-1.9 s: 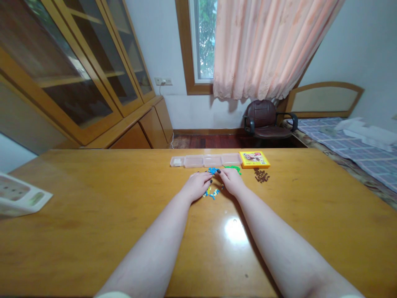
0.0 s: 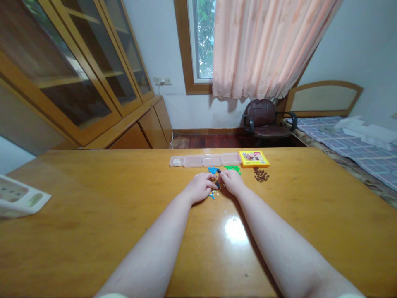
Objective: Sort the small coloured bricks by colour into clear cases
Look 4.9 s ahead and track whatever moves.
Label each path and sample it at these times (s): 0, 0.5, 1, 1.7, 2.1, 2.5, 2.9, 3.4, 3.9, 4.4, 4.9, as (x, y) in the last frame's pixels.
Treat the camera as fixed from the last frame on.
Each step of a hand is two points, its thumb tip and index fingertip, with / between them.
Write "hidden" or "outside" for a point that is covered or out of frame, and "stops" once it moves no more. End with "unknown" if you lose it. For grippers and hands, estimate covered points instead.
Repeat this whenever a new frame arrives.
left hand: (210, 187)/(218, 189) (207, 183)/(214, 185) (207, 183)/(215, 181) (203, 180)/(208, 184) (202, 178)/(207, 182) (202, 178)/(207, 182) (202, 179)/(208, 183) (206, 182)/(213, 184) (203, 179)/(209, 182) stops
right hand: (219, 171)/(219, 184) (218, 172)/(220, 186) (221, 170)/(218, 180) (214, 178)/(214, 189) (213, 180)/(214, 191) (212, 181)/(214, 193) (215, 175)/(214, 183) (215, 178)/(215, 189) (215, 175)/(214, 182) (215, 177)/(213, 188) (210, 183)/(212, 193)

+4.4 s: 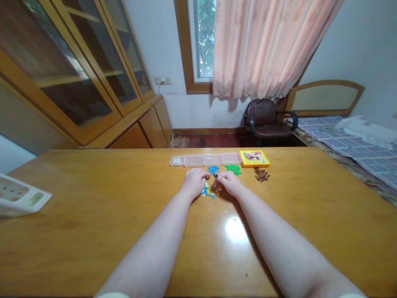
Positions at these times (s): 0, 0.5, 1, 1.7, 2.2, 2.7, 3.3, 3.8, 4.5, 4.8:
right hand: (216, 177)/(214, 187) (211, 182)/(212, 193) (218, 172)/(215, 179) (209, 187)/(213, 196) (208, 189)/(213, 196) (210, 186)/(214, 195) (215, 177)/(214, 184) (216, 174)/(215, 182) (211, 182)/(211, 189) (213, 178)/(212, 186)

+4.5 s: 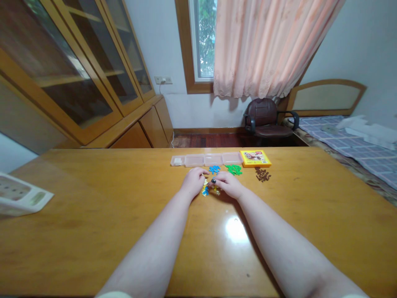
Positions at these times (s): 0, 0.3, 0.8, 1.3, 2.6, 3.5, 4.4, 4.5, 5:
left hand: (201, 176)/(209, 175) (202, 181)/(208, 177) (205, 184)/(206, 186) (201, 187)/(204, 185) (205, 182)/(205, 180) (203, 180)/(203, 174) (202, 183)/(205, 175) (204, 184)/(206, 175) (200, 179)/(206, 183)
right hand: (211, 181)/(212, 189) (214, 178)/(213, 186) (213, 179)/(212, 187) (212, 181)/(212, 189) (210, 185)/(211, 192) (209, 188)/(208, 194) (210, 183)/(210, 193) (209, 185)/(209, 194) (216, 174)/(213, 182)

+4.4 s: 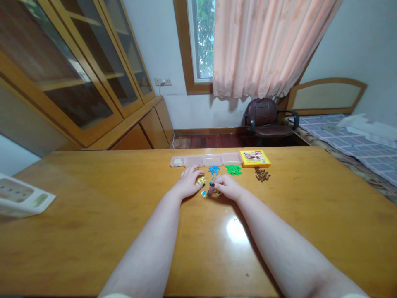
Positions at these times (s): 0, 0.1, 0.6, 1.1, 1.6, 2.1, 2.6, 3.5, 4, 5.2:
left hand: (202, 184)/(205, 175) (204, 185)/(205, 176) (200, 180)/(206, 184) (202, 182)/(211, 181) (208, 184)/(215, 179) (209, 185)/(217, 182) (201, 178)/(209, 179) (207, 180)/(210, 174) (202, 177)/(208, 173) (210, 181)/(205, 169)
right hand: (210, 184)/(210, 193) (209, 185)/(209, 194) (215, 175)/(212, 182) (218, 171)/(218, 182) (218, 171)/(216, 178) (217, 172)/(216, 182) (210, 185)/(209, 194) (222, 169)/(221, 177) (226, 167)/(223, 174) (227, 164)/(224, 172)

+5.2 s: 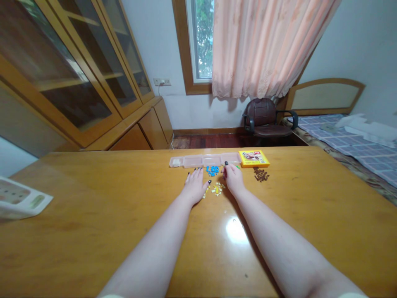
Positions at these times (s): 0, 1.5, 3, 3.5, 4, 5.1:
small yellow and white bricks: (216, 190) (216, 190) hidden hidden (198, 179) (192, 180)
left hand: (209, 182)/(204, 170) (205, 178)/(206, 170) (232, 212)/(234, 193) (208, 195)/(202, 177) (196, 179)/(200, 170) (181, 184)/(186, 186)
right hand: (226, 164)/(223, 173) (225, 165)/(222, 173) (223, 166)/(220, 174) (220, 168)/(218, 176) (209, 180)/(214, 187) (199, 175)/(200, 183)

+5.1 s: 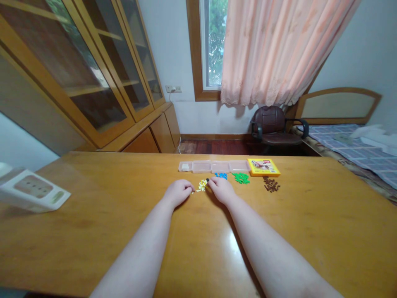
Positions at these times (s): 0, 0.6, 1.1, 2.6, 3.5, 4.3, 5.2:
left hand: (190, 188)/(194, 191) (189, 188)/(196, 186) (191, 189)/(198, 188) (194, 192)/(203, 185) (192, 188)/(200, 183) (194, 190)/(202, 189) (191, 186)/(197, 180)
right hand: (208, 180)/(208, 189) (207, 181)/(209, 190) (207, 180)/(209, 190) (206, 180)/(208, 190) (206, 181)/(207, 189) (206, 182)/(208, 190) (208, 186)/(203, 183)

